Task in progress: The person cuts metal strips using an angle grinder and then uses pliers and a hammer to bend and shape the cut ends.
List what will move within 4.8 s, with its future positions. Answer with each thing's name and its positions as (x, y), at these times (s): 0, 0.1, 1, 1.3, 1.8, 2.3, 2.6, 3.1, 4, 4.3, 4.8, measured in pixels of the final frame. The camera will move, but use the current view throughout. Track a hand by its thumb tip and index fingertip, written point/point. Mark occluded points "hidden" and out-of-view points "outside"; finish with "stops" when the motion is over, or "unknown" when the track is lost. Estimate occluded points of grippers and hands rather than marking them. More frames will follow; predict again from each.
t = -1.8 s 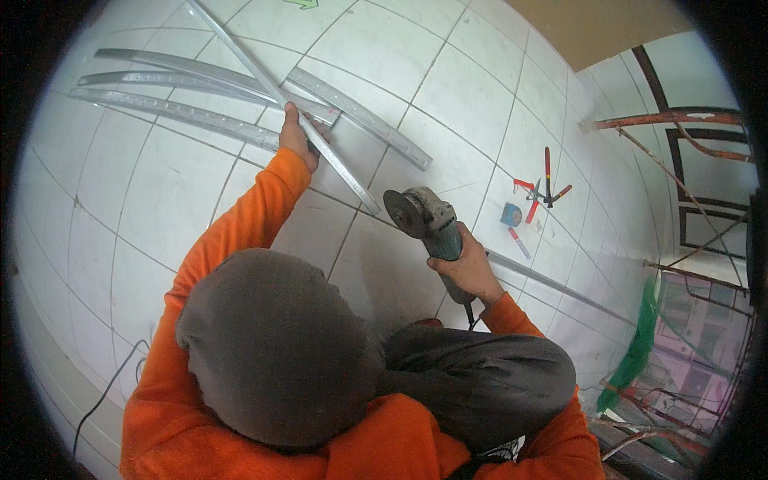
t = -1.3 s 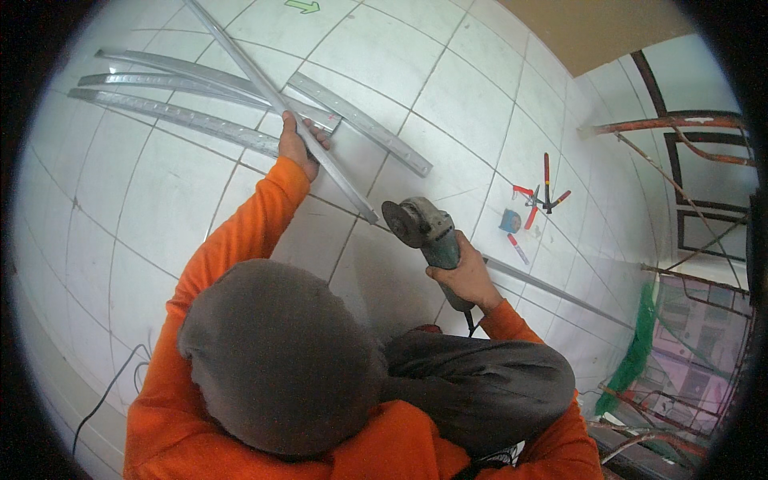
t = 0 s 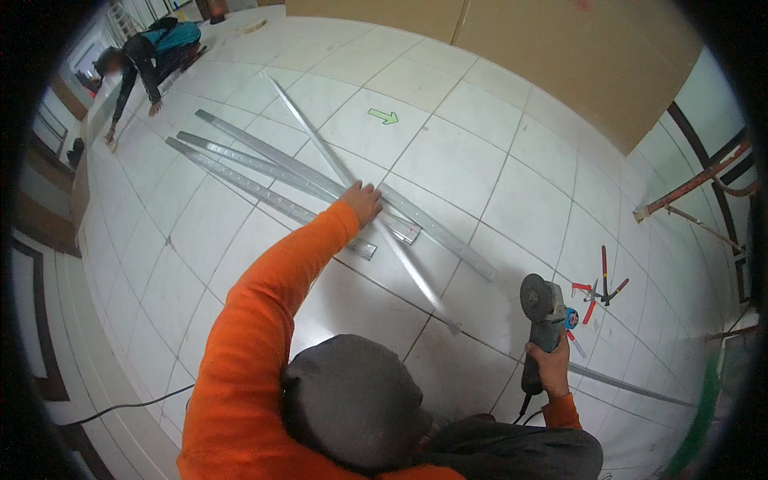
angle grinder: (544, 326) (543, 324) (553, 322) (555, 319) (549, 315) (544, 320) (535, 322) (507, 341) (490, 349) stops
long galvanized metal tube: (350, 186) (355, 177) (252, 23) (271, 28) (342, 115) (321, 182) (339, 208) (358, 220) (351, 203) stops
left hand: (369, 211)/(376, 204) (367, 193)/(374, 186) outside (294, 13)/(290, 24) (358, 117)/(355, 135) (336, 193)/(317, 193) (359, 219)/(330, 221) (367, 233)/(383, 242) (359, 208)/(377, 222) stops
right hand: (530, 344)/(546, 326) (530, 343)/(546, 324) (538, 339)/(554, 321) (536, 340)/(554, 321) (540, 337)/(554, 317) (532, 340)/(547, 319) (523, 341)/(537, 321) (497, 361)/(513, 335) (481, 371)/(496, 336) stops

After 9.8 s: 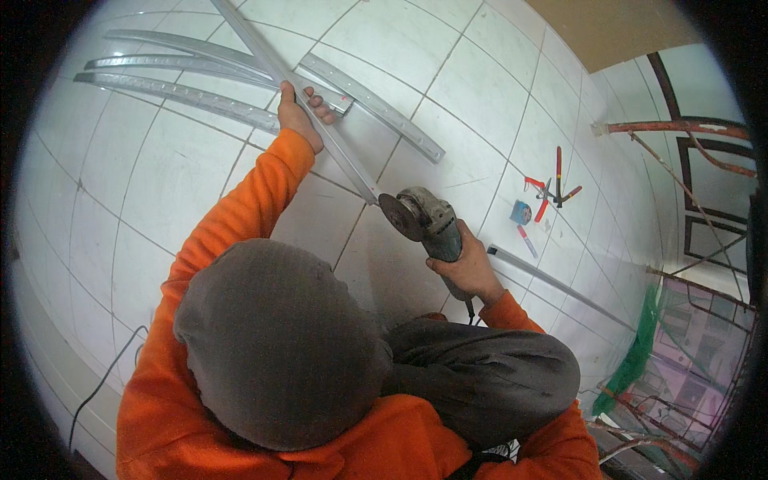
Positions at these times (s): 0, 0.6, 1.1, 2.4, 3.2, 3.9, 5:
left hand: (283, 84)/(311, 92) (284, 83)/(311, 93) (283, 87)/(312, 95) (292, 91)/(313, 102) (288, 69)/(306, 80) (286, 70)/(303, 82) (289, 81)/(308, 93)

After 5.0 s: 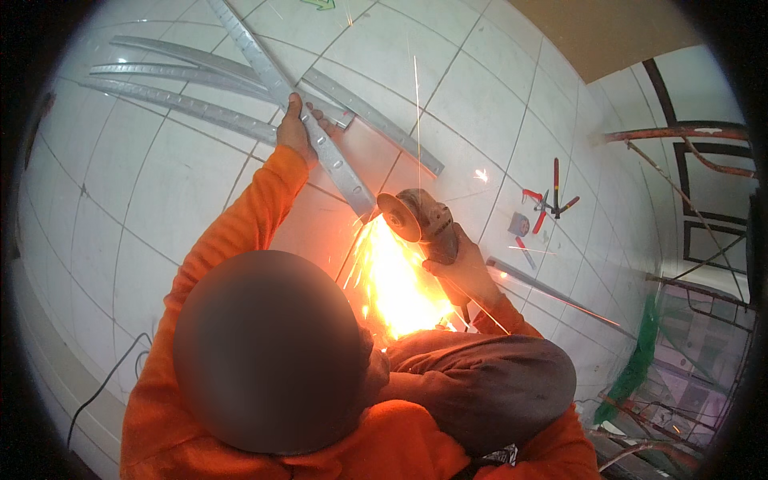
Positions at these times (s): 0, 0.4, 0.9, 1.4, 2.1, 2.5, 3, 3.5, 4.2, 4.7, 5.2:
angle grinder: (438, 240) (436, 238) (450, 238) (439, 248) (436, 247) (436, 247) (436, 243) (436, 241) (443, 238) (452, 236) (458, 237)
long galvanized metal tube: (278, 86) (279, 89) (290, 96) (287, 85) (286, 85) (286, 86) (284, 89) (285, 89) (254, 70) (247, 77) (258, 78)
left hand: (291, 96)/(309, 107) (294, 96)/(310, 109) (291, 102)/(317, 108) (296, 88)/(311, 98) (294, 90)/(312, 98) (292, 93)/(310, 101) (293, 96)/(310, 106) (294, 97)/(311, 108) (293, 122)/(314, 127) (277, 131)/(309, 135) (273, 130)/(312, 131)
right hand: (428, 264)/(440, 228) (425, 264)/(435, 231) (440, 262)/(453, 228) (429, 272)/(441, 236) (427, 272)/(440, 235) (426, 273)/(438, 235) (425, 268)/(438, 233) (425, 266)/(437, 232) (433, 263)/(448, 225) (441, 262)/(456, 228) (445, 257)/(466, 222)

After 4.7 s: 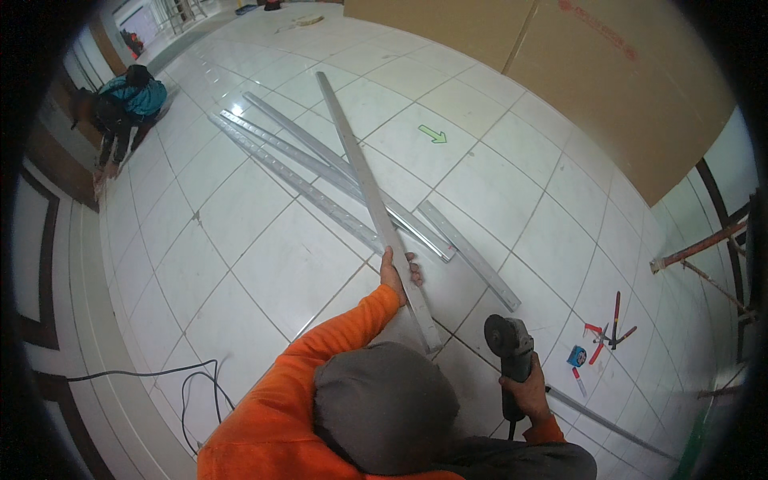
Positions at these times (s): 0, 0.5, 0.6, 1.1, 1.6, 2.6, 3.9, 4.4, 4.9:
angle grinder: (515, 360) (520, 362) (503, 347) (552, 397) (567, 448) (561, 455) (558, 452) (558, 452) hidden
long galvanized metal tube: (370, 192) (378, 195) (347, 195) (368, 220) (369, 215) (360, 215) (380, 219) (379, 223) (400, 181)
red-handled end-cutting pliers: (618, 330) (618, 330) (618, 330) (618, 330) (618, 330) (618, 330) (610, 333) (599, 366) (622, 360)
left hand: (387, 246)/(412, 256) (383, 244)/(415, 254) (373, 245)/(402, 252) (377, 238)/(388, 248) (378, 245)/(386, 254) (380, 252)/(366, 257) (377, 235)/(386, 241) (379, 226)/(390, 237) (407, 181)/(422, 195)
right hand: (501, 382)/(519, 354) (505, 378)/(529, 350) (500, 372)/(525, 351) (548, 398)/(537, 395) (570, 449)/(560, 441) (557, 458)/(553, 467) (601, 356)/(608, 336) (587, 372)/(593, 358) (625, 378)/(633, 340)

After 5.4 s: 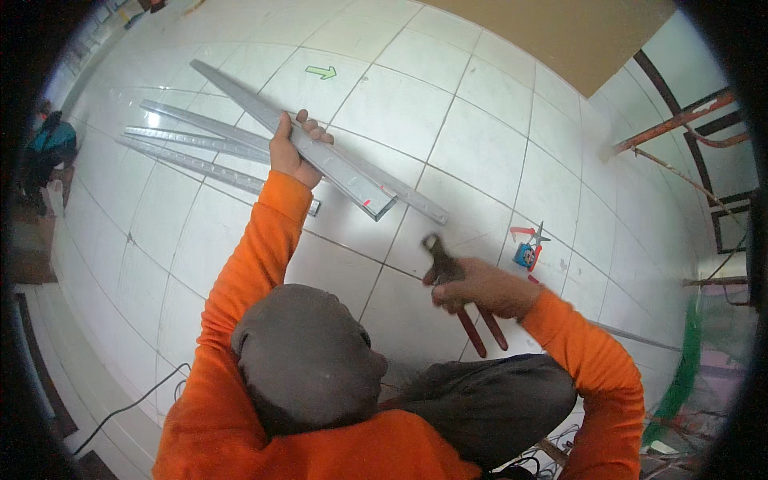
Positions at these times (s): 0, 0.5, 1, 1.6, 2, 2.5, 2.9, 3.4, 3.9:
long galvanized metal tube: (276, 124) (259, 95) (263, 134) (284, 151) (268, 123) (233, 45) outside (424, 32) (563, 124)
red-handled end-cutting pliers: (456, 288) (445, 251) (433, 283) (423, 285) (416, 282) (428, 244) (437, 235) (453, 226) (468, 219)
left hand: (276, 114)/(300, 113) (262, 83)/(283, 83) (264, 130)/(290, 141) (301, 143)/(307, 163) (286, 112)/(295, 131) (263, 20)/(280, 37) outside/(330, 1) (494, 78)/(473, 86) (549, 195)/(541, 140)
right hand: (436, 291)/(429, 279) (432, 264)/(419, 243) (433, 302)/(412, 275) (427, 301)/(419, 294) (419, 299)/(406, 284) (423, 256)/(411, 235) (430, 238)/(422, 232) (447, 229)/(451, 233) (472, 239)/(477, 235)

